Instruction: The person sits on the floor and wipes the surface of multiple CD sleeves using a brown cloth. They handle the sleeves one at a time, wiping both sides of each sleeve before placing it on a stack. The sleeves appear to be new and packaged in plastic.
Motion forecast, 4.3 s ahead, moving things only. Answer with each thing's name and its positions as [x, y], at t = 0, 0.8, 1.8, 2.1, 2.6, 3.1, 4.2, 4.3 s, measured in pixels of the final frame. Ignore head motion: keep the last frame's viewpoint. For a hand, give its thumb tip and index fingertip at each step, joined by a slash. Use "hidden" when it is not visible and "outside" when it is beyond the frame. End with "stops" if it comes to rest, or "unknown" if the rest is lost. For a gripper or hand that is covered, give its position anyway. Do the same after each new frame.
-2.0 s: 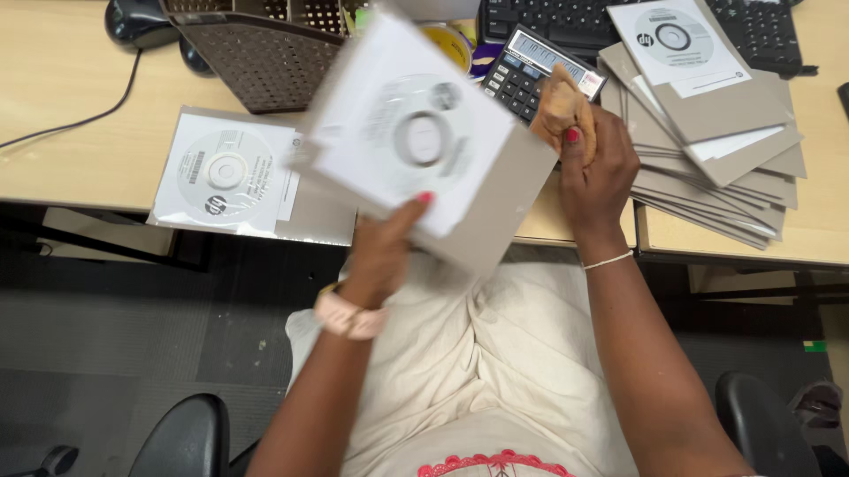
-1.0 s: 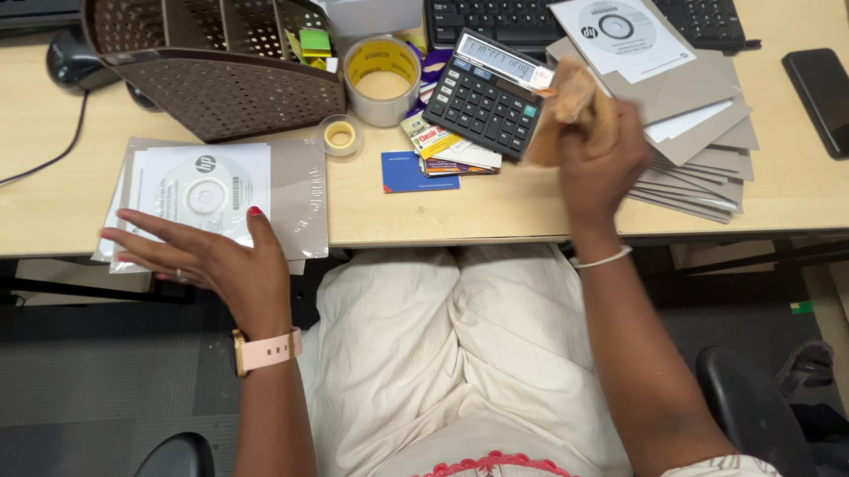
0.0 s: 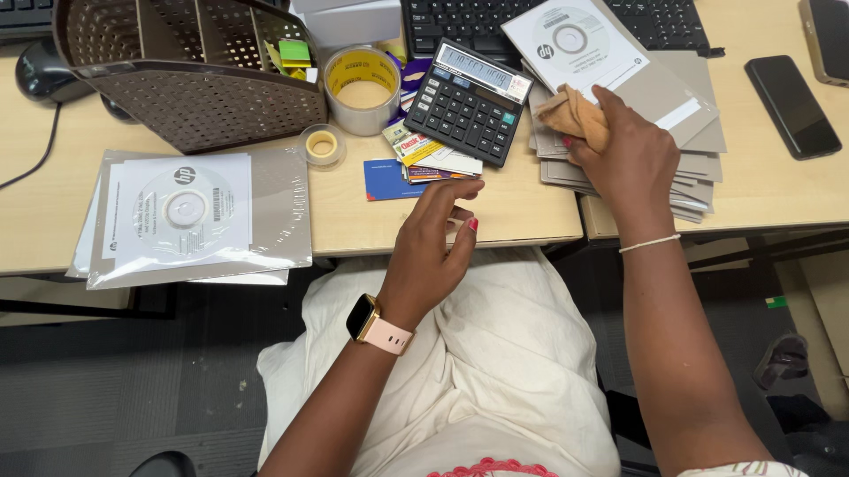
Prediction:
gray HP CD sleeve in plastic: [605, 69] [518, 130] [472, 179] [449, 182] [441, 187] stops
brown cloth: [574, 117] [581, 185] [521, 145] [446, 205] [459, 165] [482, 154] [439, 190] [470, 165]
left hand: [472, 223]/[479, 181] [366, 149]/[454, 141] [404, 205]/[432, 177] [375, 171]/[411, 168] [365, 167]/[410, 163] stops
right hand: [572, 145]/[597, 89] [577, 165]/[591, 165] [524, 169]/[530, 135] [410, 260]/[401, 194] [429, 186]/[419, 142] [453, 181]/[444, 136] [425, 234]/[405, 189] [444, 200]/[435, 151]

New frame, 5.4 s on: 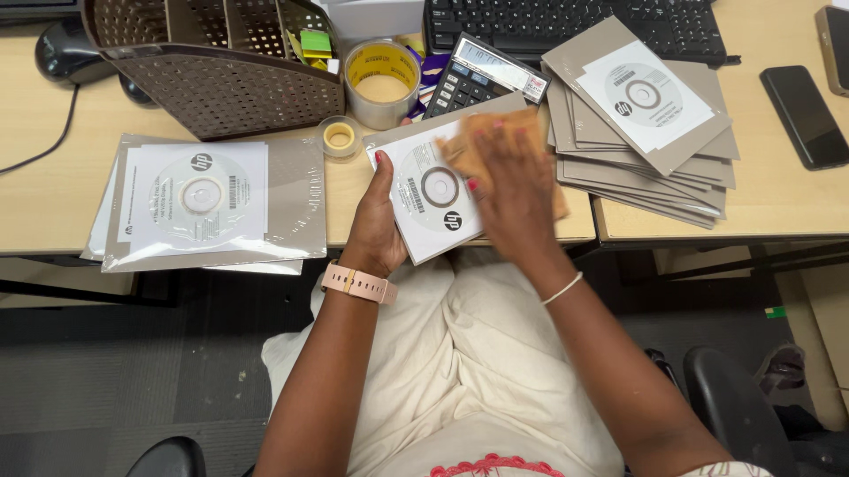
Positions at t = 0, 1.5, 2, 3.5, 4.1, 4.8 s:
gray HP CD sleeve in plastic: [464, 175] [461, 179] [461, 178] [461, 180] [471, 134] [461, 170]
brown cloth: [504, 156] [496, 151] [506, 145] [474, 191] [497, 212] [520, 132]
left hand: [379, 149]/[411, 124] [362, 149]/[412, 125] [361, 147]/[414, 125] [352, 148]/[411, 126] [404, 168]/[423, 151] [407, 182]/[425, 168]
right hand: [469, 184]/[475, 132] [468, 178]/[466, 128] [476, 168]/[477, 121] [464, 254]/[443, 200] [543, 154]/[529, 132] [519, 166]/[520, 115]

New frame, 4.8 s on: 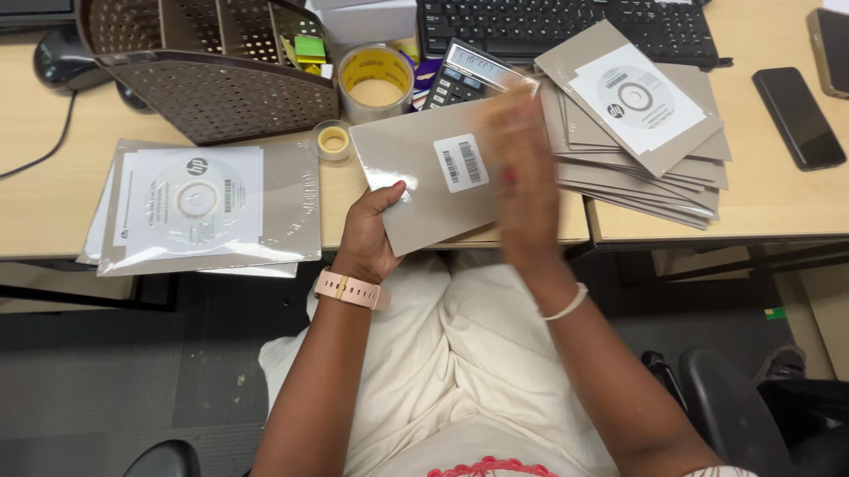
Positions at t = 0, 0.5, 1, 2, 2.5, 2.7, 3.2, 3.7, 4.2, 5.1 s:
brown cloth: [508, 133] [500, 155] [489, 147] [437, 175] [456, 170] [447, 158] [435, 175] [450, 157] [465, 138] [469, 123]
left hand: [399, 184]/[417, 170] [370, 164]/[411, 158] [362, 162]/[407, 156] [366, 161]/[411, 152] [364, 162]/[411, 154] [365, 163]/[413, 155] [361, 163]/[412, 155] [369, 162]/[412, 155] [371, 163]/[412, 147] [368, 164]/[413, 157]
right hand: [507, 166]/[507, 116] [468, 176]/[474, 128] [458, 168]/[457, 120] [413, 222]/[396, 174] [432, 209]/[421, 161] [429, 199]/[414, 151] [419, 225]/[398, 176] [430, 196]/[416, 148] [437, 170]/[428, 121] [441, 147]/[432, 97]

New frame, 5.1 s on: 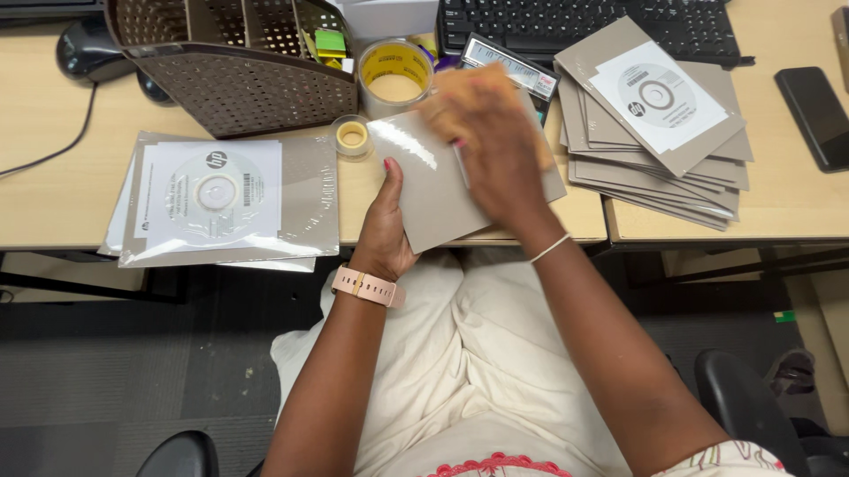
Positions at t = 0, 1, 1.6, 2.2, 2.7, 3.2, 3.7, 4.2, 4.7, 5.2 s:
gray HP CD sleeve in plastic: [466, 166] [461, 163] [455, 163] [499, 114] [462, 144] [458, 157] stops
brown cloth: [488, 119] [449, 171] [468, 174] [529, 205] [649, 108] [491, 137] [462, 136] [452, 150] [461, 163] [506, 142]
left hand: [386, 159]/[431, 153] [381, 160]/[426, 150] [353, 156]/[417, 141] [399, 166]/[427, 144] [369, 158]/[418, 143] [377, 160]/[422, 146] stops
right hand: [460, 143]/[452, 93] [430, 223]/[411, 175] [450, 237]/[431, 181] [560, 130]/[541, 111] [664, 134]/[655, 105] [454, 169]/[458, 115] [436, 171]/[425, 122] [427, 193]/[411, 146] [439, 206]/[426, 155] [473, 169]/[473, 118]

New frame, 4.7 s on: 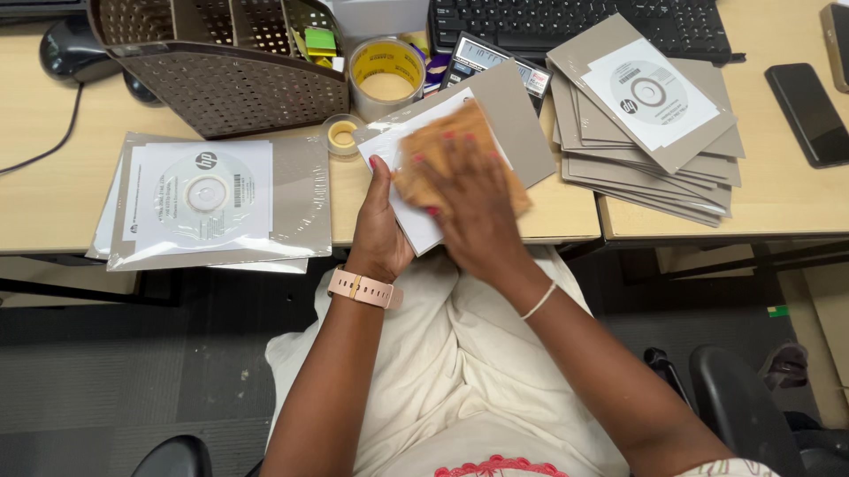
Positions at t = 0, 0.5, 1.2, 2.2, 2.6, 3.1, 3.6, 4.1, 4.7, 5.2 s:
brown cloth: [458, 162] [502, 140] [500, 141] [454, 140] [492, 161] [502, 116] [466, 127] [457, 157] [473, 134] [508, 125]
right hand: [435, 205]/[422, 154] [469, 168]/[469, 116] [466, 174]/[467, 123] [424, 178]/[415, 127] [458, 192]/[458, 140] [473, 140]/[474, 88] [433, 160]/[424, 107] [427, 207]/[414, 156] [440, 171]/[436, 119] [475, 152]/[476, 99]

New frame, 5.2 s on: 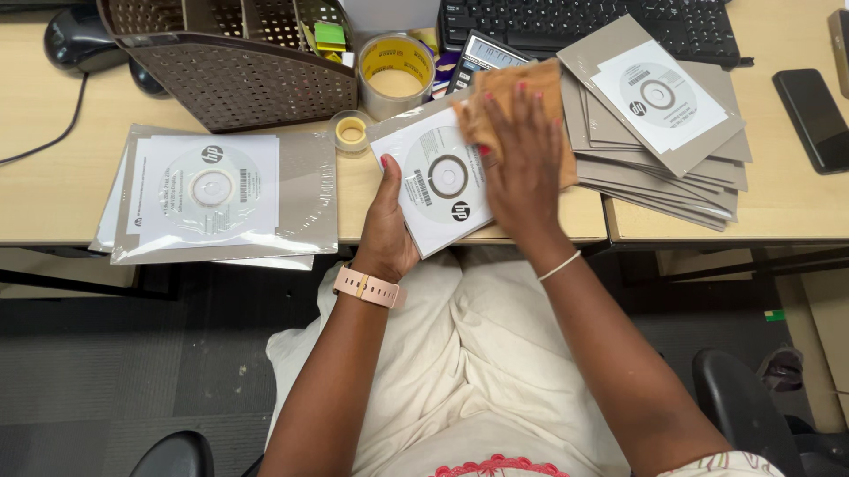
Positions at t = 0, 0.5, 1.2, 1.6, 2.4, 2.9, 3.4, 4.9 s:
gray HP CD sleeve in plastic: [468, 159] [467, 159] [467, 161] [470, 158] [468, 159] [468, 160] [472, 159] [478, 126]
brown cloth: [516, 122] [508, 126] [511, 130] [489, 135] [515, 126] [501, 118] [481, 130] [574, 155]
right hand: [483, 149]/[485, 95] [479, 150]/[481, 99] [472, 156]/[479, 106] [459, 168]/[458, 116] [479, 153]/[484, 103] [468, 145]/[468, 97] [455, 166]/[446, 114] [620, 128]/[583, 113]

